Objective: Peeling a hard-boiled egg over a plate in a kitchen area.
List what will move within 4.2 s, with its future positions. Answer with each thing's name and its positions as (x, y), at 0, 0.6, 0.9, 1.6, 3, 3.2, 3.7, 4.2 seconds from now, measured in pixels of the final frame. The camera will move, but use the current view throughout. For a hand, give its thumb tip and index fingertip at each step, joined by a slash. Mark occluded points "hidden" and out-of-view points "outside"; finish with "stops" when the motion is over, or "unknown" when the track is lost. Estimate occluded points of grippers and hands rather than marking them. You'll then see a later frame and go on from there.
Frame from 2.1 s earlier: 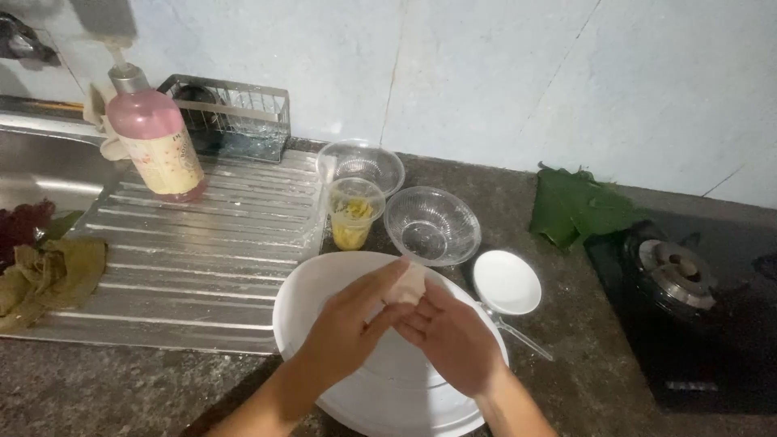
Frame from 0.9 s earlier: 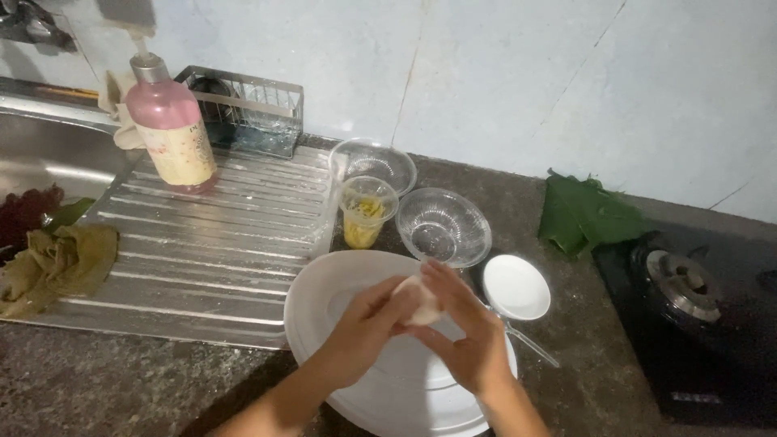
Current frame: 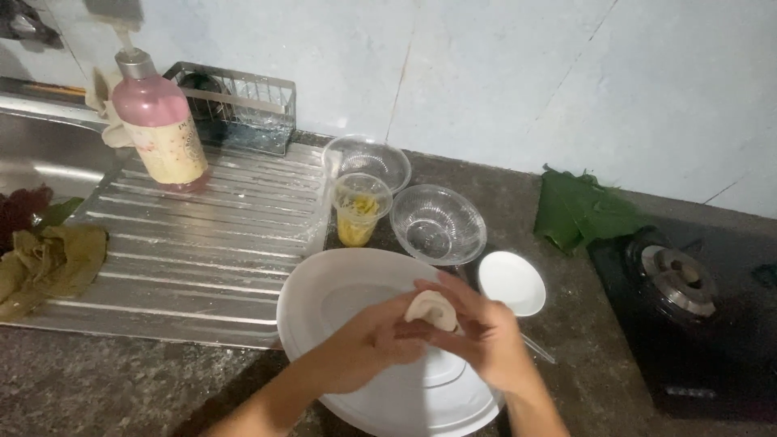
small white egg-like lump: (431, 311) (420, 312) (424, 306) (386, 281) (411, 296) (404, 295) (401, 294) (424, 291)
left hand: (428, 345)/(449, 312) (418, 309)/(438, 319) (434, 335)/(424, 319) (394, 281)/(413, 264) (404, 297)/(424, 276) (417, 303)/(430, 282) (403, 287)/(425, 297) (420, 315)/(411, 260)
right hand: (426, 338)/(436, 276) (423, 338)/(425, 295) (436, 312)/(440, 291) (417, 325)/(400, 283) (418, 318)/(429, 276) (408, 307)/(417, 284) (406, 333)/(423, 279) (432, 291)/(431, 277)

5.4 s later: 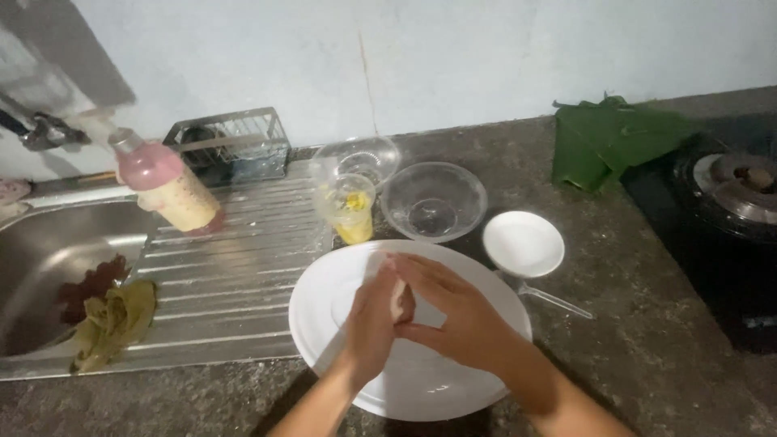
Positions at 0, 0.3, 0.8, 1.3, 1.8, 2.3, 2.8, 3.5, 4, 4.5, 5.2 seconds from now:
small white egg-like lump: (398, 300) (390, 290) (357, 289) (351, 275) (405, 305) (423, 294) (444, 280) (374, 288) (447, 268) (437, 270) (424, 272)
left hand: (389, 260)/(399, 312) (359, 257)/(402, 241) (364, 261)/(367, 223) (375, 260)/(388, 272) (394, 292)/(423, 255) (370, 315)/(367, 233) (427, 322)/(423, 260) (359, 263)/(380, 277) (394, 294)/(398, 247) (392, 289)/(399, 263) (351, 254)/(398, 238)
right hand: (396, 332)/(392, 263) (400, 316)/(389, 272) (372, 323)/(354, 280) (402, 291)/(389, 266) (421, 271)/(382, 263) (415, 281)/(389, 281) (471, 241)/(429, 275) (405, 317)/(402, 258) (438, 273)/(426, 277) (429, 272)/(407, 237) (433, 282)/(430, 264)

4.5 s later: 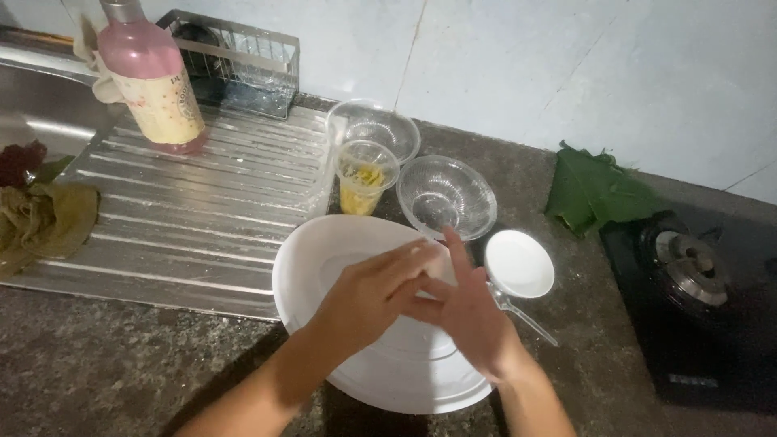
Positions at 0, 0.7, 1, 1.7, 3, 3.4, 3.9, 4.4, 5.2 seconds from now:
small white egg-like lump: (468, 269) (452, 267) (393, 274) hidden (436, 267) (424, 267) (451, 273) (434, 268) (457, 271)
left hand: (420, 276)/(432, 252) (387, 229)/(428, 226) (339, 220)/(390, 186) (375, 225)/(424, 226) (431, 268)/(432, 224) (420, 262)/(424, 253) (438, 291)/(446, 262) (421, 275)/(440, 259) (440, 289)/(445, 277)
right hand: (485, 271)/(446, 228) (456, 279)/(462, 261) (402, 306)/(405, 261) (392, 303)/(395, 241) (432, 287)/(438, 238) (423, 297)/(451, 230) (448, 282)/(447, 259) (437, 290)/(444, 239) (456, 276)/(443, 254)

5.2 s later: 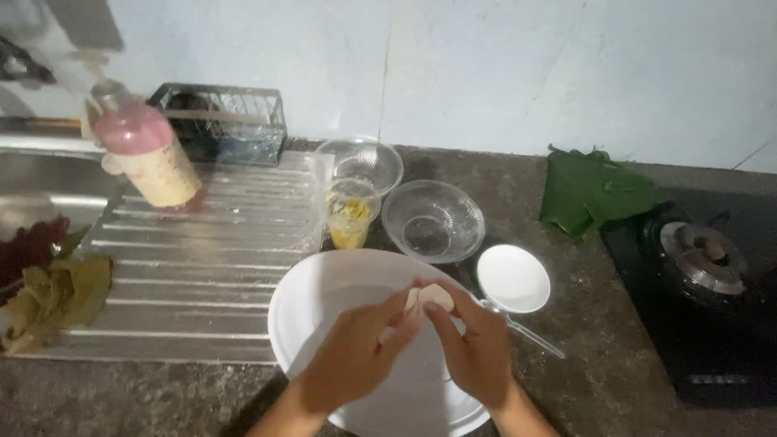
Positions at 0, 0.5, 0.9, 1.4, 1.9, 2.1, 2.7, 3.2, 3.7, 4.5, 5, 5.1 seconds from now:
small white egg-like lump: (431, 299) (397, 283) (421, 309) (390, 298) (419, 305) (401, 289) (394, 297) (413, 322) (397, 318) (382, 305) (397, 328) (394, 336)
left hand: (414, 319)/(424, 304) (400, 293)/(409, 310) (404, 308)/(422, 303) (389, 294)/(360, 324) (417, 314)/(437, 326) (391, 293)/(387, 320) (395, 291)/(416, 289) (412, 338)/(421, 298) (376, 305)/(409, 295) (383, 318)/(392, 289) (395, 343)/(411, 353) (397, 342)/(396, 372)
right hand: (429, 304)/(416, 283) (414, 334)/(411, 272) (422, 324)/(413, 290) (419, 327)/(416, 264) (423, 295)/(412, 280) (366, 291)/(356, 271) (404, 325)/(396, 281) (421, 335)/(424, 277) (392, 332)/(393, 295) (418, 316)/(387, 313) (393, 338)/(389, 287) (389, 344)/(376, 303)

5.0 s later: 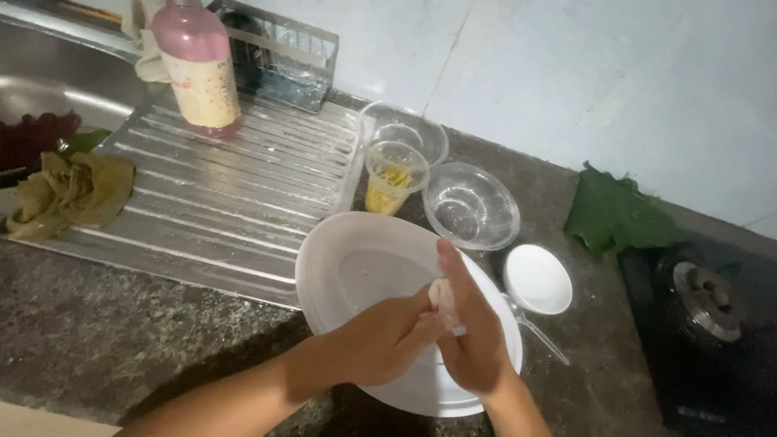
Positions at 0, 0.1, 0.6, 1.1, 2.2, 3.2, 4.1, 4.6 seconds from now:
small white egg-like lump: (443, 299) (436, 306) (412, 304) (391, 303) (373, 318) (426, 355) (441, 372) (447, 332)
large white oval plate: (409, 314) (409, 314) (409, 314) (419, 308) (426, 320) (425, 312) (419, 310) (422, 299)
left hand: (447, 312)/(448, 326) (440, 312)/(425, 342) (350, 205)/(367, 234) (350, 231)/(343, 205) (335, 240)/(346, 217) (333, 235)/(346, 215) (344, 229)/(348, 215) (348, 226)/(346, 214)
right hand: (435, 308)/(444, 257) (429, 313)/(427, 269) (562, 272)/(532, 327) (387, 335)/(382, 294) (364, 349)/(385, 291) (446, 403)/(436, 373) (441, 415)/(450, 361) (433, 342)/(447, 315)

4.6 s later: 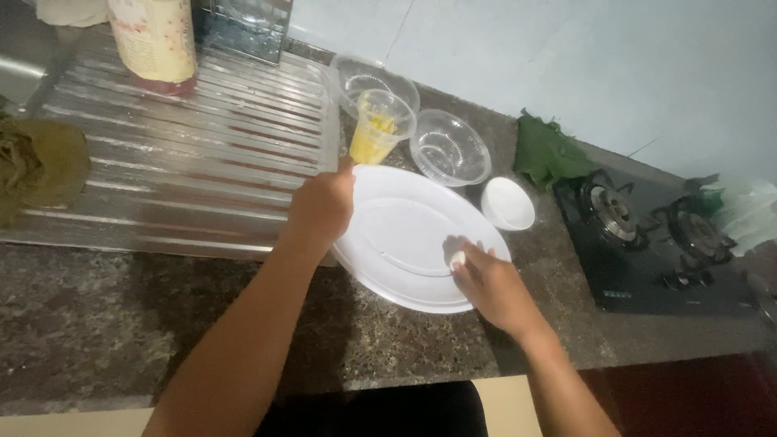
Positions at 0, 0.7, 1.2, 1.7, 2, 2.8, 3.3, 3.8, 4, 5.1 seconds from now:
small white egg-like lump: (458, 260) (434, 232) (378, 283) (491, 310) (415, 310) hidden hidden (421, 193) (399, 195) (477, 202)
large white oval plate: (420, 239) (424, 272) (423, 269) (416, 258) (409, 257) (415, 262) stops
left hand: (352, 177)/(346, 167) (367, 188)/(358, 184) (357, 185)/(351, 179) (349, 181)/(347, 164) (345, 178)/(335, 175) (461, 213)/(470, 185) (424, 162)/(424, 197) (423, 169)/(424, 161) (409, 181)/(421, 176) (471, 217)/(456, 195)
right hand: (450, 269)/(453, 246) (424, 239)/(417, 224) (388, 296)/(357, 286) (488, 325)/(475, 299) (417, 322)/(401, 299) (454, 218)/(432, 209) (478, 200)/(473, 184) (460, 194)/(453, 186) (460, 199)/(461, 172) (482, 211)/(475, 192)

